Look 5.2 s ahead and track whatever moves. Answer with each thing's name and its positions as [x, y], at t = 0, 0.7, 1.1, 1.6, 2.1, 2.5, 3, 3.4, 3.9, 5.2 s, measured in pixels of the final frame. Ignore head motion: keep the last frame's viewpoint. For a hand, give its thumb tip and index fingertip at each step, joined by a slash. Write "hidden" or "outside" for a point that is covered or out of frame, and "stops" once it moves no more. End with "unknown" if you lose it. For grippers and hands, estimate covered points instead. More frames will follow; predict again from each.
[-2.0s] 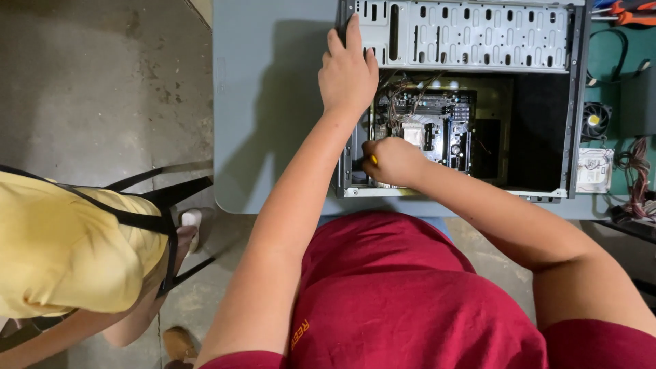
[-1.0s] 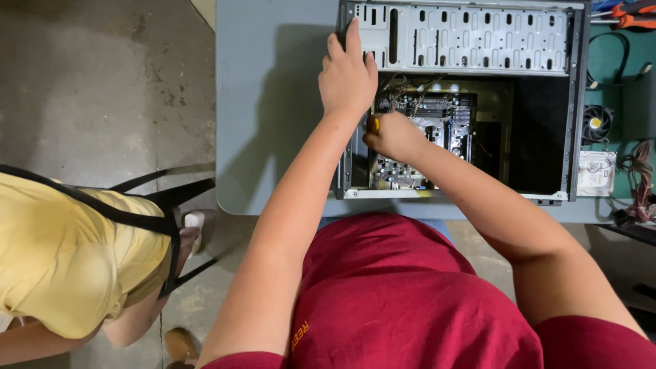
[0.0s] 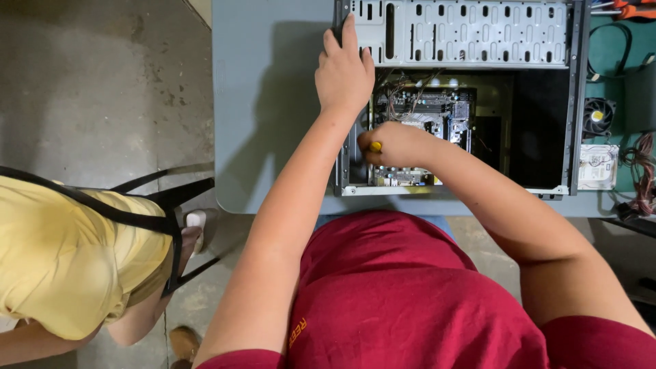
paintbrush with blue and yellow handle: [373, 148] [376, 123] [378, 118] [378, 149] [384, 119] [377, 110] [377, 108] [381, 104] [374, 166] [519, 103]
bundle of thin multicolored case wires: [398, 96] [398, 96] [398, 96] [398, 96] [398, 96] [398, 96] [398, 96] [398, 96] [398, 96] [587, 91]
left hand: [364, 50]/[348, 17] [364, 50]/[348, 16] [364, 50]/[348, 16] [363, 51]/[348, 18] [364, 50]/[348, 17] [363, 51]/[348, 17] [364, 51]/[348, 17] [364, 51]/[347, 16] [365, 51]/[349, 17] [432, 97]/[421, 101]
right hand: [370, 160]/[372, 159] [376, 134]/[368, 137] [376, 128]/[368, 132] [375, 155]/[367, 156] [380, 119]/[394, 118] [372, 126]/[372, 123] [381, 121]/[374, 114] [378, 113]/[375, 111] [369, 173]/[373, 167] [529, 104]/[530, 99]

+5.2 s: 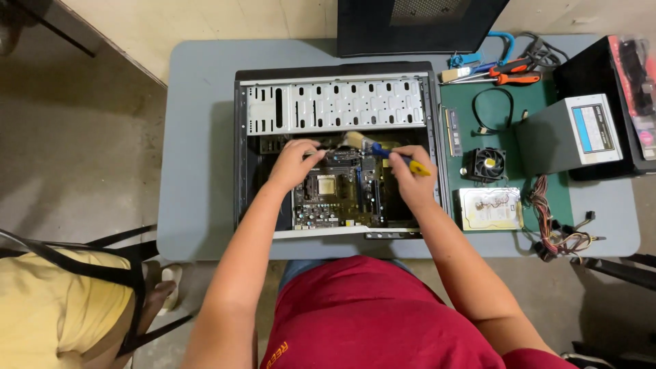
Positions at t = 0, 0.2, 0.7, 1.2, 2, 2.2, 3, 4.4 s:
paintbrush with blue and yellow handle: [387, 153] [396, 147] [400, 140] [383, 146] [373, 146] [377, 140] [353, 163] [358, 155]
bundle of thin multicolored case wires: [320, 151] [309, 153] [287, 158] [280, 148] [248, 150] [260, 151] [283, 141] [256, 146]
left hand: [323, 154]/[318, 158] [315, 153]/[316, 155] [323, 149]/[320, 158] [325, 144]/[322, 155] [316, 144]/[317, 143] [311, 141]/[314, 139] [305, 134]/[304, 136] [309, 136]/[306, 142]
right hand: [394, 153]/[396, 149] [408, 144]/[408, 145] [410, 136]/[409, 135] [391, 148]/[391, 141] [379, 145]/[379, 140] [384, 141]/[384, 136] [363, 161]/[364, 158] [365, 161]/[362, 156]

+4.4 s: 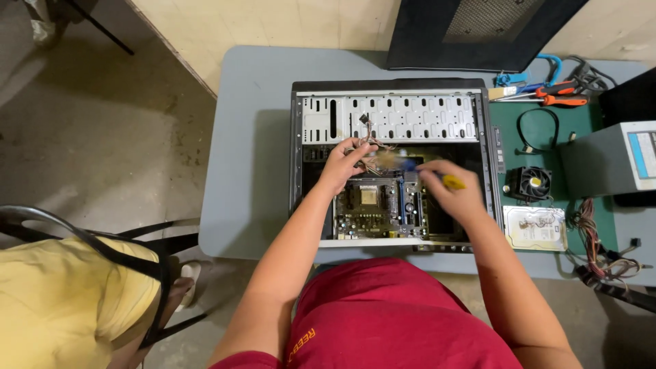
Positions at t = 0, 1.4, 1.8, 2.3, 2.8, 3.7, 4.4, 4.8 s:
paintbrush with blue and yellow handle: [418, 169] [437, 169] [411, 180] [431, 175] [428, 179] [419, 160] [436, 146] [422, 161]
right hand: [426, 176]/[423, 171] [437, 171]/[433, 169] [419, 180]/[416, 178] [430, 175]/[426, 172] [428, 177]/[422, 176] [425, 163]/[422, 160] [429, 159]/[426, 152] [424, 167]/[421, 161]

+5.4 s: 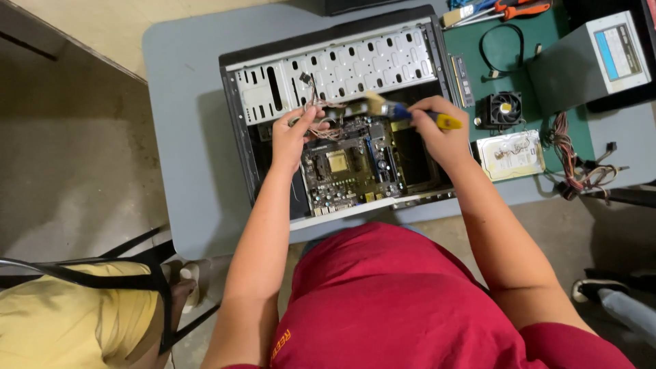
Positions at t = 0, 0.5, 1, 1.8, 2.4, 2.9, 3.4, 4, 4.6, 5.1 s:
paintbrush with blue and yellow handle: [412, 113] [368, 145] [378, 110] [372, 118] [413, 118] [389, 117] [393, 109] [396, 109] [403, 104] [370, 116]
bundle of thin multicolored case wires: [321, 121] [314, 122] [316, 124] [316, 123] [338, 148] stops
left hand: [313, 109]/[315, 108] [307, 107]/[311, 108] [307, 107]/[311, 110] [307, 107]/[311, 109] [334, 161]/[338, 159] [331, 159]/[334, 156] [332, 158]/[337, 153] stops
right hand: [411, 112]/[406, 111] [375, 153]/[367, 145] [377, 120]/[369, 112] [376, 122]/[371, 118] [406, 107]/[406, 113] [390, 113]/[387, 115] [385, 116]/[385, 110] [388, 113]/[387, 109] [390, 106]/[389, 99] [376, 120]/[369, 111]

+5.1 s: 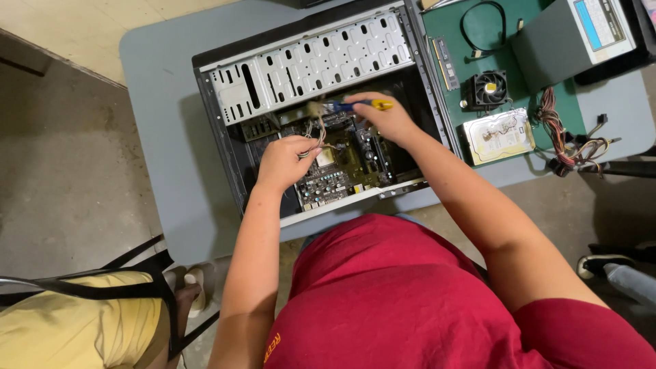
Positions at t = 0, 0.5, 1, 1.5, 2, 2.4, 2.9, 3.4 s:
paintbrush with blue and yellow handle: [350, 107] [377, 92] [387, 94] [390, 96] [380, 98] [341, 98] [317, 121] [320, 110]
bundle of thin multicolored case wires: [316, 144] [315, 142] [287, 120] [285, 121] stops
left hand: [317, 151]/[320, 144] [314, 148]/[316, 140] [284, 120]/[279, 112] stops
right hand: [356, 111]/[348, 102] [375, 89]/[375, 83] [383, 97]/[382, 88] [383, 97]/[384, 86] [380, 94]/[374, 90] [346, 103]/[341, 99] [318, 127]/[316, 118] [327, 116]/[321, 107]

